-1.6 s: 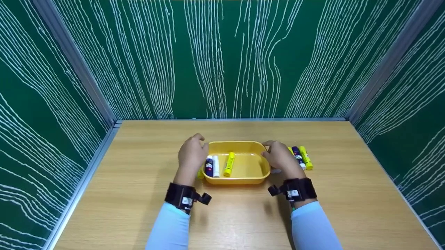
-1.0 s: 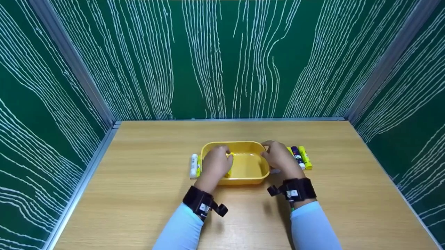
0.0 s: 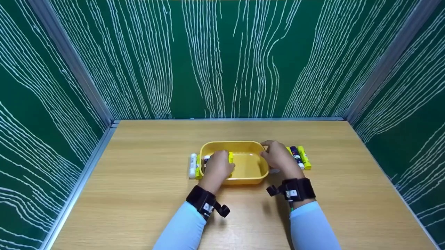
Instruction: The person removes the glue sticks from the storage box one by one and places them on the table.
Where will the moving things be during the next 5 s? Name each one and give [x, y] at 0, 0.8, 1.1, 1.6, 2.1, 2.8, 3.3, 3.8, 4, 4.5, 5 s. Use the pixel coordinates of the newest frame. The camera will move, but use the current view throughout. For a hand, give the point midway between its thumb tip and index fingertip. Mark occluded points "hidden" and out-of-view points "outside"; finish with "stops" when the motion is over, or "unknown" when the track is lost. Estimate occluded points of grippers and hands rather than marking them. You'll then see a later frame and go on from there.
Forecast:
yellow glue stick: [230, 163] [230, 160] [229, 157] [224, 150] [214, 146] [193, 150] [186, 158] [187, 164] stops
left hand: [240, 163] [240, 156] [240, 153] [235, 145] [223, 142] [202, 143] [196, 150] [197, 156] [198, 157] [197, 156] [209, 148]

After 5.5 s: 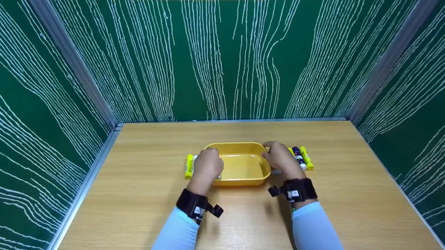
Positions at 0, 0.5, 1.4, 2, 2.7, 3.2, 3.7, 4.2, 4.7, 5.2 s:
white glue stick: hidden hidden [223, 166] [225, 166] [225, 164] [221, 156] [207, 151] [193, 152] [183, 159] [183, 165]
left hand: [227, 157] [227, 161] [233, 166] [234, 167] [235, 158] [231, 149] [216, 143] [204, 144] [191, 151] [189, 157]

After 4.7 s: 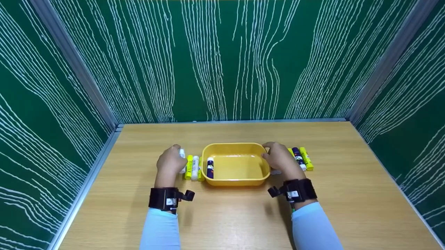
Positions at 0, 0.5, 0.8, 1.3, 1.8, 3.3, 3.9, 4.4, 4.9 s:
dark blue glue stick with white ends: [210, 168] [210, 168] [210, 168] [210, 168] [210, 168] hidden hidden hidden [224, 166]
left hand: [191, 152] [189, 157] [190, 159] [191, 162] [192, 157] [226, 158] [226, 163] [228, 166] [232, 165]

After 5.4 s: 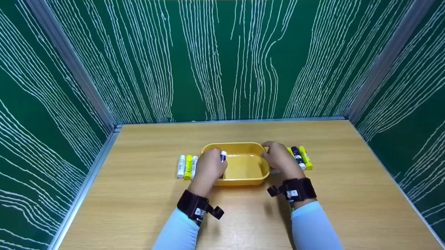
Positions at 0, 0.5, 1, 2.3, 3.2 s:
dark blue glue stick with white ends: [222, 162] [216, 155] [199, 152] [173, 162] [175, 166]
left hand: [233, 157] [226, 147] [209, 143] [181, 157] [184, 159]

